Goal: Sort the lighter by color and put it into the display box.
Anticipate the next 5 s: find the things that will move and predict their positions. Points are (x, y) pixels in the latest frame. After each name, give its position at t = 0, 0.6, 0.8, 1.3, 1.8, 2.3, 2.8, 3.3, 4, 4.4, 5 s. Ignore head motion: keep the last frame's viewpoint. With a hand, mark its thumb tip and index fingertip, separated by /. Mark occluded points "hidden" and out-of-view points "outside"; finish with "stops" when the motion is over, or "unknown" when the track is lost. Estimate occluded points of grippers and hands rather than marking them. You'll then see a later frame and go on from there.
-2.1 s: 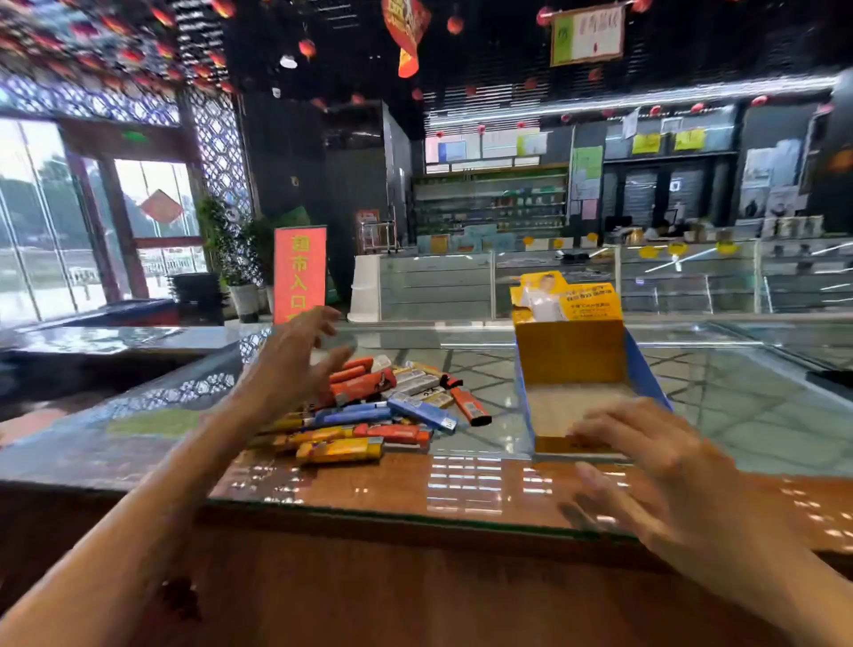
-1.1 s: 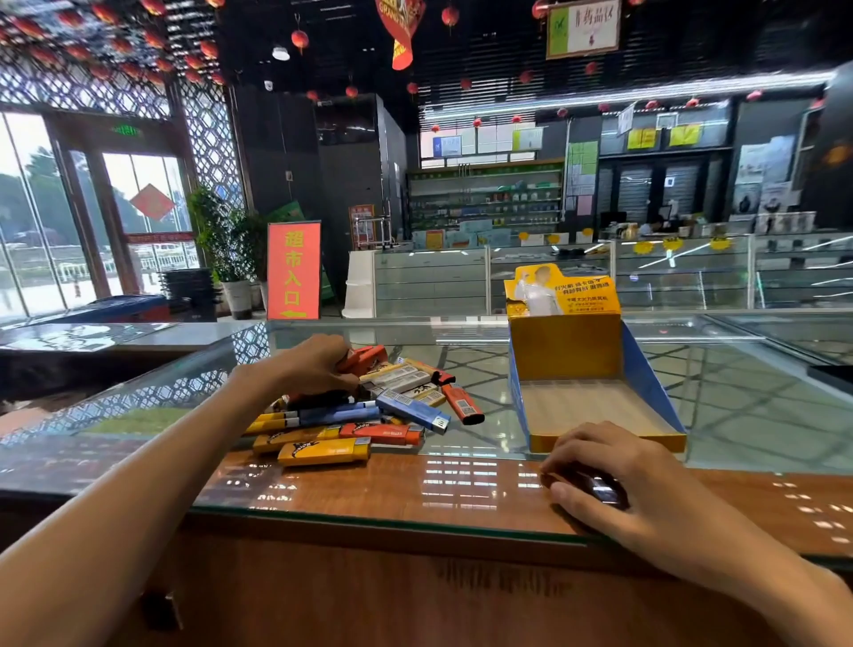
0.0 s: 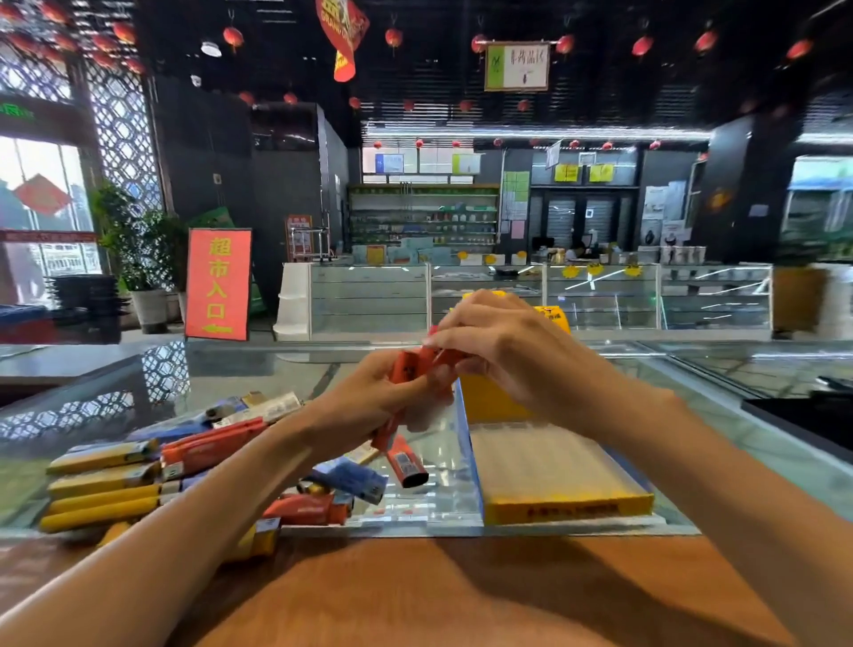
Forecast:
red lighter: (446, 358) (484, 379) (474, 384) (471, 391) (472, 391) (476, 402) (476, 402) hidden hidden hidden hidden
red lighter: (424, 367) (408, 369) (413, 371) (417, 380) (436, 386) (466, 387) (499, 377) (479, 397) (489, 412) (489, 412) hidden
red lighter: (396, 398) (379, 395) (381, 397) (380, 404) (389, 413) (386, 411) (372, 400) (387, 391) (425, 358) (486, 394) (476, 402)
left hand: (451, 372)/(459, 385) (422, 356)/(435, 365) (423, 358)/(435, 367) (425, 368)/(433, 375) (437, 376)/(451, 384) (440, 380)/(451, 390) (414, 350)/(412, 378) (404, 351)/(406, 366) (437, 345)/(449, 357) (441, 423)/(443, 398) (479, 490)/(470, 420)
right hand: (462, 374)/(428, 343) (487, 387)/(486, 370) (478, 389)/(471, 372) (472, 397)/(472, 391) (476, 382)/(482, 379) (469, 390)/(457, 370) (478, 388)/(478, 376) (471, 403)/(471, 389) (440, 389)/(443, 400) (494, 367)/(498, 357) (477, 388)/(481, 365)

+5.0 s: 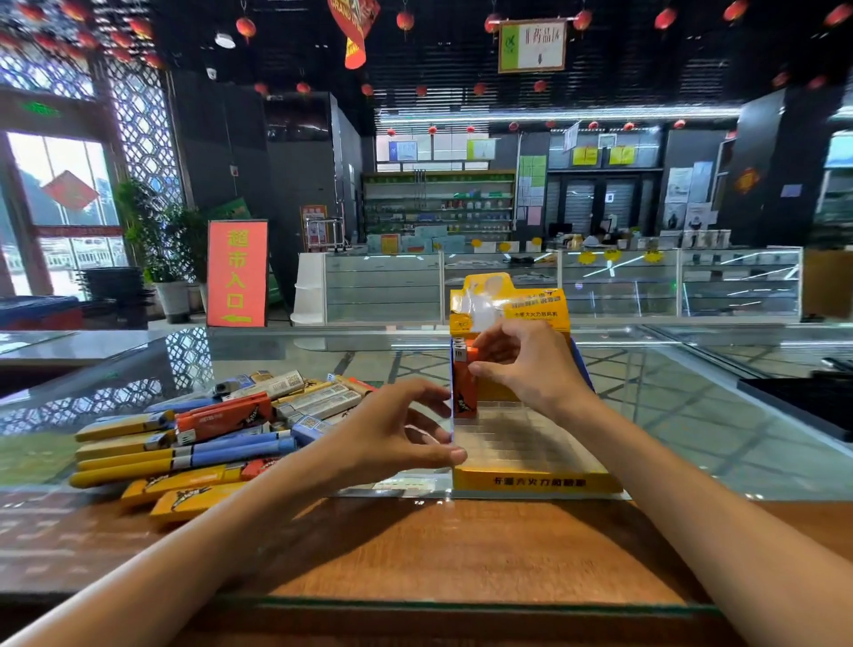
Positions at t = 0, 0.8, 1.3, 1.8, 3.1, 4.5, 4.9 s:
red lighter: hidden hidden hidden hidden (420, 361) (396, 365) (400, 367)
red lighter: hidden hidden hidden hidden (403, 360) (372, 365) (379, 368)
white lighter: hidden hidden hidden hidden (434, 372) (513, 344) (529, 347)
left hand: (463, 457)/(458, 394) (463, 450)/(458, 387) (236, 407)/(241, 374) (251, 417)/(243, 406) (438, 366)/(451, 354) (417, 336)/(437, 352) (418, 344)/(438, 354)
right hand: (466, 365)/(471, 343) (468, 367)/(476, 346) (459, 527)/(457, 507) (474, 552)/(453, 522) (510, 419)/(498, 405) (524, 344)/(511, 346) (522, 345)/(507, 343)

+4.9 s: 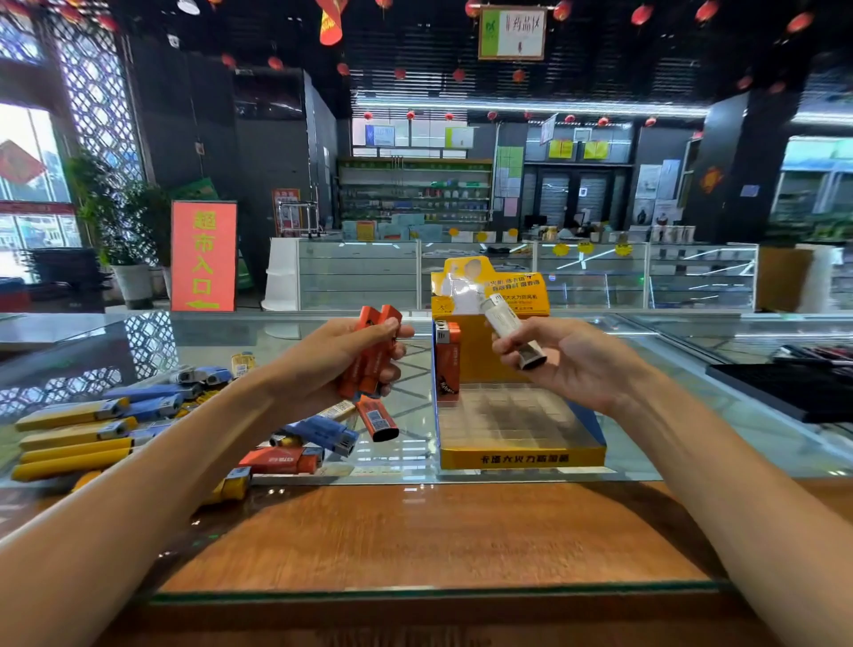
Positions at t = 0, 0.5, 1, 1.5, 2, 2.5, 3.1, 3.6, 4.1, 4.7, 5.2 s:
red lighter: (380, 350) (383, 351) (392, 356) (402, 355) (414, 364) (468, 319) (448, 359) (454, 361) (448, 364) (445, 363) (448, 372)
red lighter: (357, 351) (361, 354) (367, 356) (370, 357) (374, 363) (359, 351) (365, 358) (373, 363) (378, 365) (387, 363) (417, 340)
white lighter: (512, 331) (505, 349) (489, 340) (469, 353) (469, 358) (470, 363) hidden hidden hidden hidden hidden
left hand: (400, 325)/(420, 337) (403, 331)/(422, 340) (408, 341)/(424, 361) (408, 341)/(428, 349) (417, 348)/(425, 362) (393, 309)/(417, 340) (399, 323)/(408, 344) (400, 334)/(410, 346) (402, 339)/(419, 349) (400, 337)/(418, 337) (406, 344)/(415, 332)
right hand: (505, 328)/(489, 326) (493, 341)/(477, 334) (486, 331)/(491, 326) (472, 347)/(467, 335) (429, 326)/(416, 308) (481, 342)/(474, 337) (453, 383)/(450, 365) (453, 387)/(453, 380) (440, 361)/(462, 334) (446, 344)/(459, 344) (436, 367)/(442, 365)

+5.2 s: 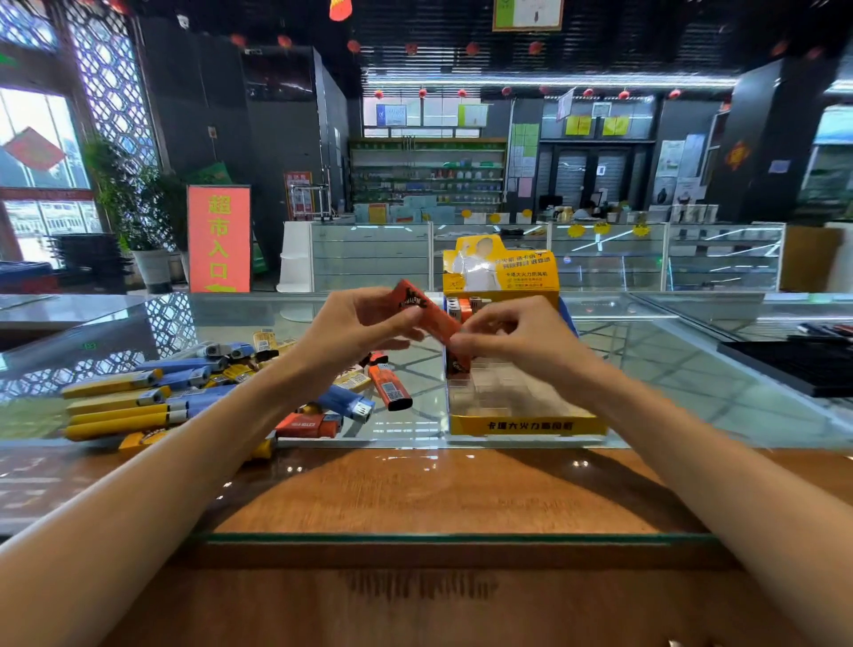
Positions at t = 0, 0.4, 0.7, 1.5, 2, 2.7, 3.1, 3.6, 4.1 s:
red lighter: (429, 315) (485, 336) (462, 341) stops
white lighter: hidden hidden hidden hidden hidden hidden hidden (401, 328) (454, 352)
white lighter: hidden hidden hidden hidden hidden hidden hidden (392, 327) (445, 331)
blue lighter: (341, 402) (341, 402) (341, 402) (341, 402) (344, 370) (310, 370) (316, 371) (372, 332) (415, 353)
left hand: (418, 319)/(427, 308) (437, 428)/(436, 417) (432, 451)/(438, 426) (380, 412)/(396, 389) (337, 384)/(342, 366) (355, 371)/(321, 356) (353, 370)/(334, 355) (400, 330)/(412, 331) (450, 348)/(470, 353)
right hand: (447, 340)/(453, 339) (490, 308)/(492, 300) (464, 320)/(466, 298) (452, 356)/(458, 340) (483, 497)/(468, 478) (490, 497)/(472, 475) (490, 494)/(471, 477) (489, 497)/(470, 468) (472, 324)/(461, 294)

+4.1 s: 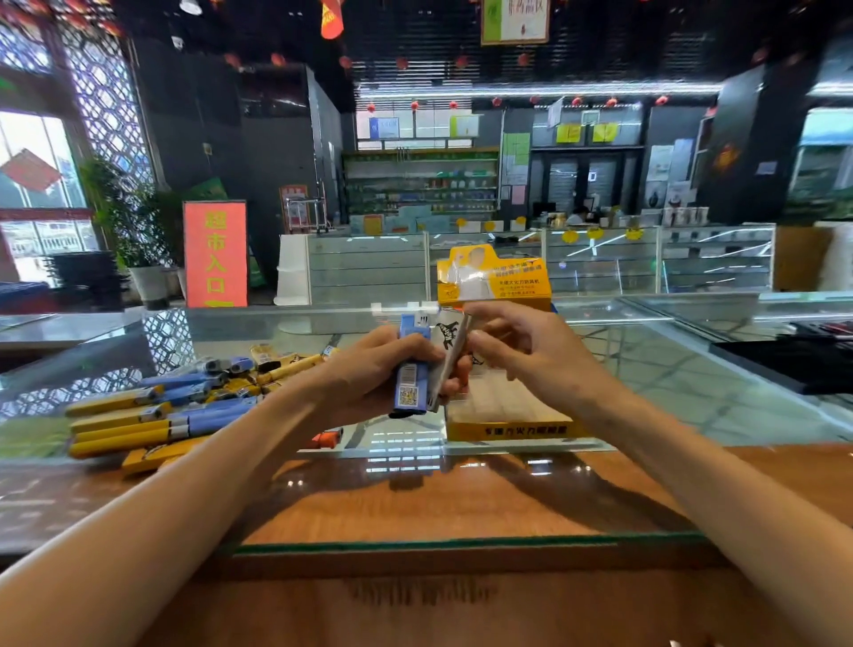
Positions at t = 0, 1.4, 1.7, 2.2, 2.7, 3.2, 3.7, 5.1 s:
white lighter: (450, 360) (506, 340) (507, 311) (479, 342) (477, 342) (477, 344) (477, 346) hidden
white lighter: (441, 340) (399, 332) (406, 346) (410, 353) (414, 350) (429, 356) (498, 310) (480, 345)
blue lighter: (412, 363) (384, 345) (386, 356) (390, 362) (381, 367) (382, 366) (369, 356) (404, 362)
left hand: (447, 357)/(466, 361) (412, 328)/(426, 329) (419, 336)/(428, 340) (423, 341)/(435, 345) (425, 343)/(436, 347) (423, 335)/(439, 340) (404, 313)/(408, 332) (412, 334)/(433, 335)
right hand: (468, 332)/(455, 304) (513, 362)/(508, 361) (504, 334)/(501, 326) (481, 350)/(482, 349) (480, 349)/(487, 346) (445, 329)/(429, 308) (521, 311)/(507, 309) (477, 352)/(480, 342)

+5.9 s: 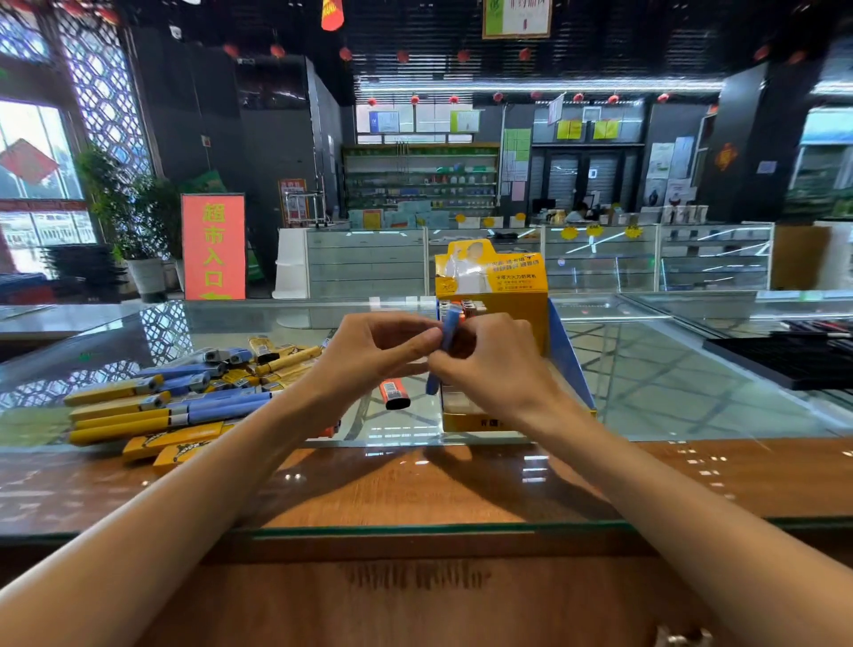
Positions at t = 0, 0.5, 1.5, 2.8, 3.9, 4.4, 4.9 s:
blue lighter: (443, 347) (521, 304) (494, 331) stops
bunch of blue lighters: hidden (228, 408) (228, 408) (253, 399) (345, 403) (359, 363) (410, 364)
left hand: (435, 340)/(447, 327) (445, 453)/(452, 425) (386, 430)/(398, 406) (242, 399)/(245, 401) (339, 431)/(333, 412) (363, 392)/(349, 375) (418, 378)/(389, 370)
right hand: (424, 351)/(436, 363) (517, 311)/(528, 306) (499, 319)/(503, 313) (440, 504)/(417, 478) (445, 502)/(420, 479) (443, 499)/(423, 481) (447, 494)/(426, 474)

